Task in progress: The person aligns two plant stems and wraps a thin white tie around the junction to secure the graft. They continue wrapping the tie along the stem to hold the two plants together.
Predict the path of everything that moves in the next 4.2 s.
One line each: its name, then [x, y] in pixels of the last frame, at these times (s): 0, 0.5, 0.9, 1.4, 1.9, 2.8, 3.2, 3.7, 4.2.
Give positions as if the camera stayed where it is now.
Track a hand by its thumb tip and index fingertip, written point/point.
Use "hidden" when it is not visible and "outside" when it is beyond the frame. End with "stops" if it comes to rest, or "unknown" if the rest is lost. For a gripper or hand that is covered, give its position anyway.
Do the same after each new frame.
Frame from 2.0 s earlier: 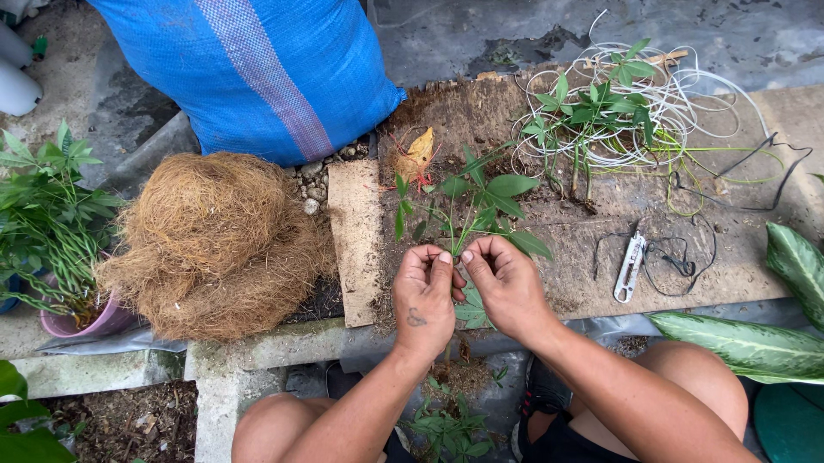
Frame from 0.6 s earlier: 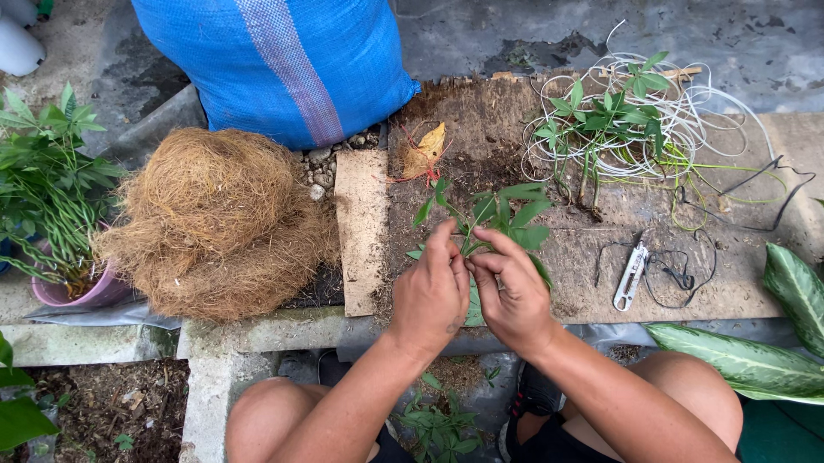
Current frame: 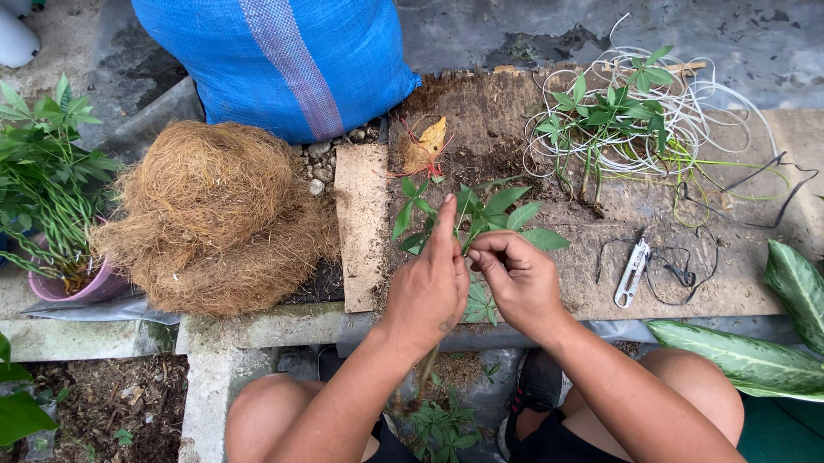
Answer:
bunch of leafy green seedlings with intertwined stems: [465, 244] [459, 244] [462, 243] [476, 237] [470, 237] [483, 230] [463, 234] [460, 229] [471, 228]
left hand: [460, 263]/[442, 202] [453, 256]/[424, 199] [454, 259]/[430, 207] [458, 275]/[460, 209] [470, 255]/[458, 237] [476, 252]/[474, 238] [455, 241]/[455, 238] [452, 237]/[455, 238] [463, 253]/[464, 240]
right hand: [476, 254]/[474, 249] [479, 256]/[480, 252] [478, 251]/[484, 246] [473, 270]/[469, 261] [484, 255]/[487, 250] [491, 243]/[498, 237] [483, 244]/[481, 240] [475, 256]/[478, 253] [476, 250]/[478, 245]

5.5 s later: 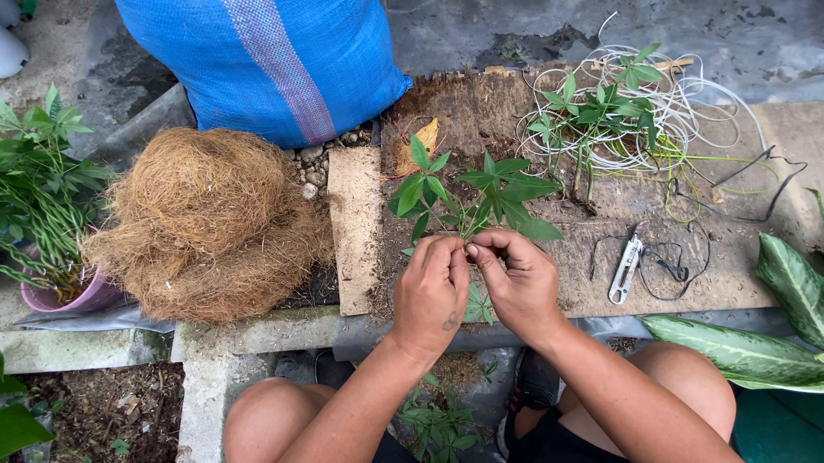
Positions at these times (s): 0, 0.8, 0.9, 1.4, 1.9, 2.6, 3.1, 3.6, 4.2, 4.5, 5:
bunch of leafy green seedlings with intertwined stems: [465, 233] [464, 231] [463, 232] [380, 226] [435, 234] [462, 235] [461, 232] [461, 234] [466, 235] [460, 233] [454, 244]
left hand: [462, 249]/[458, 241] [460, 246]/[456, 240] [458, 247]/[454, 241] [375, 236]/[366, 235] [422, 251]/[420, 243] [458, 250]/[454, 242] [458, 251]/[454, 243] [456, 255]/[456, 244] [460, 255]/[458, 247] [458, 250]/[457, 251] [450, 259]/[449, 249]
right hand: [476, 249]/[477, 240] [473, 249]/[477, 230] [474, 251]/[479, 230] [411, 253]/[412, 248] [445, 269]/[444, 257] [470, 247]/[477, 232] [471, 248]/[468, 241] [473, 251]/[472, 246] [467, 250]/[464, 253] [466, 250]/[464, 251] [464, 258]/[462, 262]

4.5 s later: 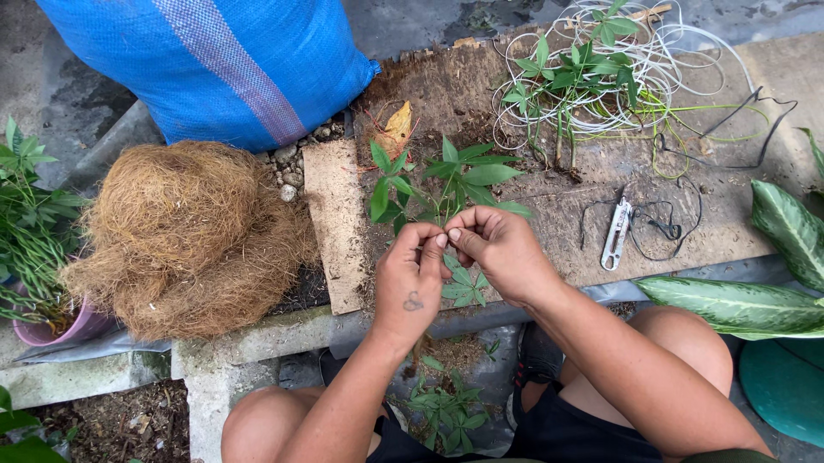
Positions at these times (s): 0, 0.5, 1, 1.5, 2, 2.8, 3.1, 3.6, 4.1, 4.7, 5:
bunch of leafy green seedlings with intertwined stems: [443, 219] [438, 230] [437, 224] [439, 223] [433, 229] [432, 234] [413, 223] [421, 180] [400, 197] [438, 165] [431, 182]
left hand: [442, 236]/[441, 237] [436, 245]/[434, 236] [435, 244]/[437, 239] [440, 242]/[441, 237] [427, 231]/[430, 237] [416, 231]/[424, 238] [393, 220]/[401, 221] [384, 209]/[378, 193] [416, 227]/[418, 210] [386, 244]/[380, 228] [417, 230]/[415, 213]
right hand: [451, 234]/[449, 236] [450, 243]/[449, 247] [445, 245]/[444, 249] [450, 241]/[448, 242] [450, 242]/[451, 229] [456, 241]/[453, 235] [442, 240]/[442, 229] [443, 234]/[439, 225] [428, 252]/[429, 244] [445, 229]/[443, 207] [441, 244]/[438, 222]

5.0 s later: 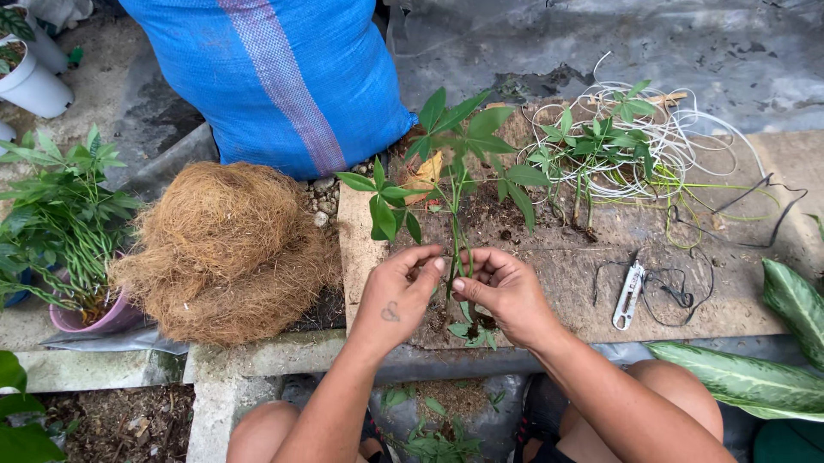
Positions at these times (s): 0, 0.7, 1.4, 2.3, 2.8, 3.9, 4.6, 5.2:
bunch of leafy green seedlings with intertwined stems: [456, 224] [448, 234] [456, 242] [455, 252] [461, 260] [457, 247] [463, 247] [463, 252]
left hand: [438, 266]/[437, 251] [440, 265]/[443, 257] [455, 276]/[451, 263] [449, 274]/[452, 258] [461, 276]/[465, 270] [447, 273]/[451, 269] [454, 284]/[457, 261] [456, 282]/[463, 265]
right hand: [459, 283]/[457, 262] [459, 288]/[451, 279] [452, 293]/[453, 283] [458, 287]/[453, 281] [471, 288]/[460, 284] [462, 288]/[464, 280] [464, 280]/[465, 275] [471, 276]/[467, 270]

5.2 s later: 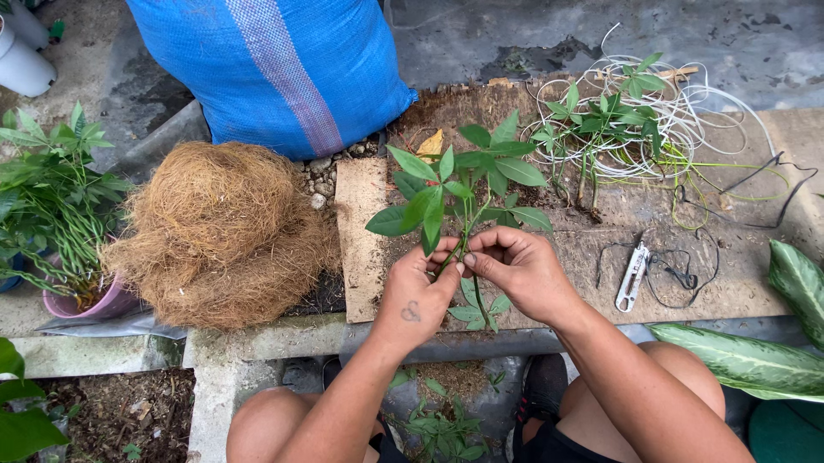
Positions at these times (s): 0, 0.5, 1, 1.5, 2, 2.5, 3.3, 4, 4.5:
right hand: [472, 259]/[468, 253] [469, 256]/[465, 254] [468, 254]/[469, 249] [470, 256]/[468, 250] [470, 278]/[468, 247] [475, 278]/[461, 244] [471, 270]/[463, 238] [467, 269]/[466, 257] [475, 271]/[468, 260]

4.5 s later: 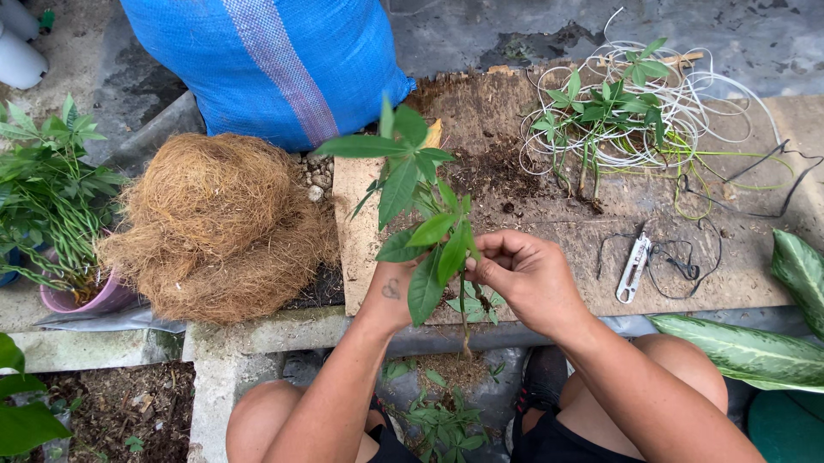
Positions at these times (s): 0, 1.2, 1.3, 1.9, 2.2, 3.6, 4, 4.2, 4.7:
bunch of leafy green seedlings with intertwined stems: [455, 228] [372, 215] [373, 218] [411, 211] [434, 220] [448, 221] stops
left hand: [452, 262]/[453, 246] [388, 244]/[401, 235] [390, 242]/[406, 235] [437, 245]/[448, 241] [452, 259]/[456, 234] [472, 263]/[458, 260] [470, 274]/[455, 266] [468, 276]/[458, 268] [463, 278]/[460, 268]
right hand: [474, 263]/[467, 252] outside outside [489, 261]/[484, 247] [472, 268]/[465, 248] [483, 257]/[472, 241] [479, 259]/[471, 254] stops

